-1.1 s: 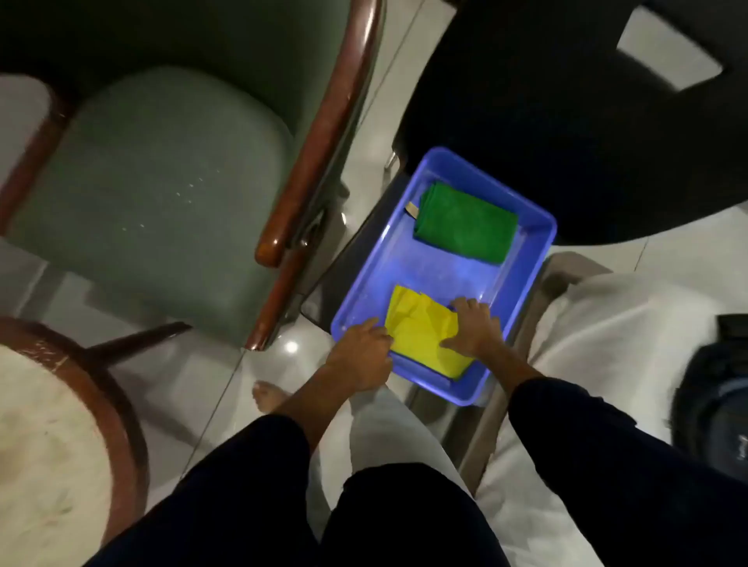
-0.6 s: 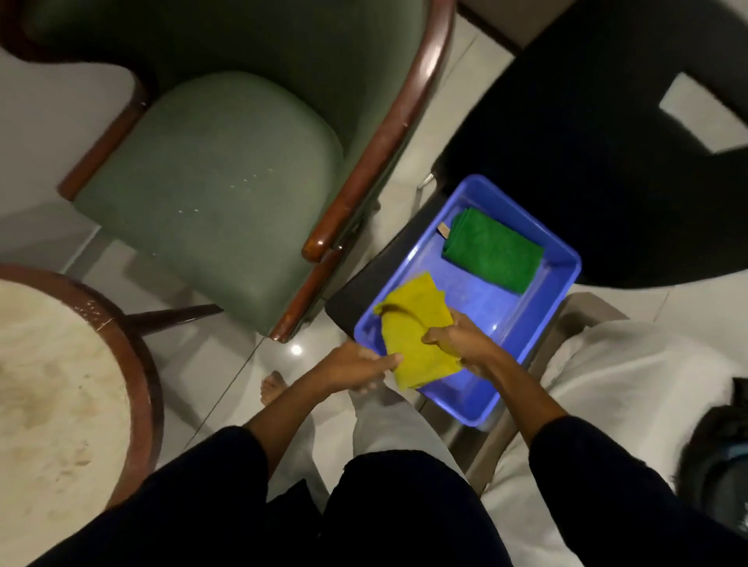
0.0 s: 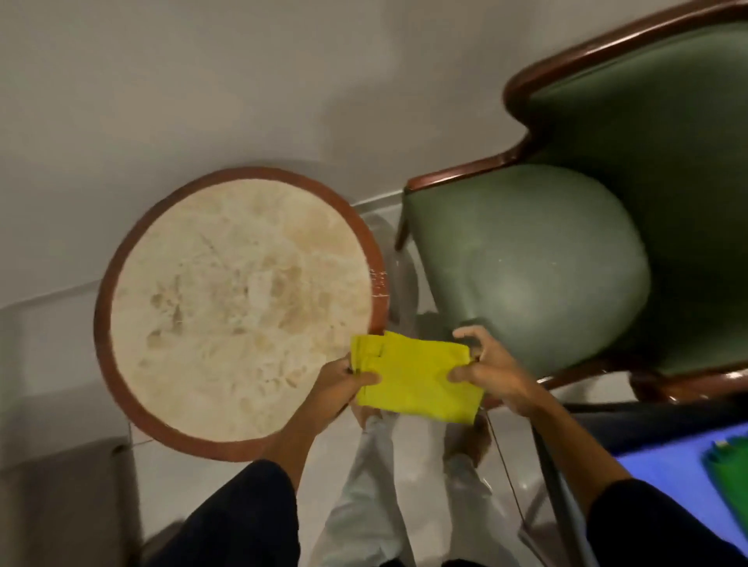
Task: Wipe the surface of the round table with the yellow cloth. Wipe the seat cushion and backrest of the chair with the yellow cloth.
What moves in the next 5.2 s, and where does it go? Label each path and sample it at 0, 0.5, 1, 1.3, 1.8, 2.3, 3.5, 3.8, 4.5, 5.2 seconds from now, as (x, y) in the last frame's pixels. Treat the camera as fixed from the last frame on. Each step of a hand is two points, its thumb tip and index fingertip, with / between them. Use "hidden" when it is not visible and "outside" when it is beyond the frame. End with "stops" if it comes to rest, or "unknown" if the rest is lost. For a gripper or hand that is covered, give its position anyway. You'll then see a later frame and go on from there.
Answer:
yellow cloth: (416, 376) (364, 304) (313, 265) (362, 310) (506, 273) (449, 269) (453, 275) (524, 316) outside outside
left hand: (385, 381)/(381, 368) (292, 296)/(274, 277) (274, 293)/(263, 278) (287, 288)/(274, 277) (401, 241)/(385, 223) (399, 240)/(383, 226) (400, 241)/(386, 235) (407, 251)/(390, 243) (619, 93)/(651, 8) (624, 101)/(642, 11)
right hand: (449, 383)/(451, 340) (339, 303)/(386, 297) (296, 291)/(297, 257) (355, 334)/(352, 313) (482, 270)/(514, 249) (441, 287)/(431, 265) (442, 293)/(436, 265) (515, 329)/(517, 298) outside outside

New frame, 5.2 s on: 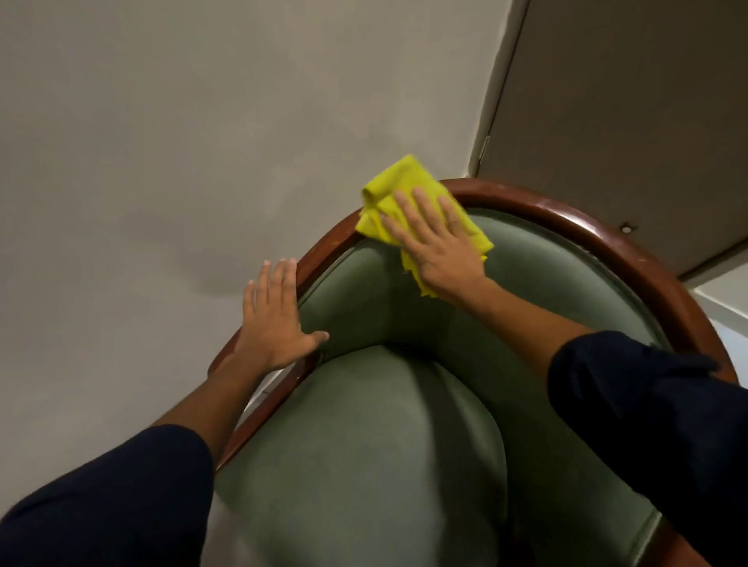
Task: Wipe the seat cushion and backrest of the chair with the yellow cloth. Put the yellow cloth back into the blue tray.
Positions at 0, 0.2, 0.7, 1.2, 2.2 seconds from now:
yellow cloth: (421, 222) (436, 254) (598, 416) outside outside
left hand: (330, 330)/(288, 259) (327, 336)/(289, 261) (326, 348)/(287, 271) outside outside
right hand: (422, 249)/(392, 212) (451, 286)/(412, 257) (599, 465)/(587, 422) outside outside

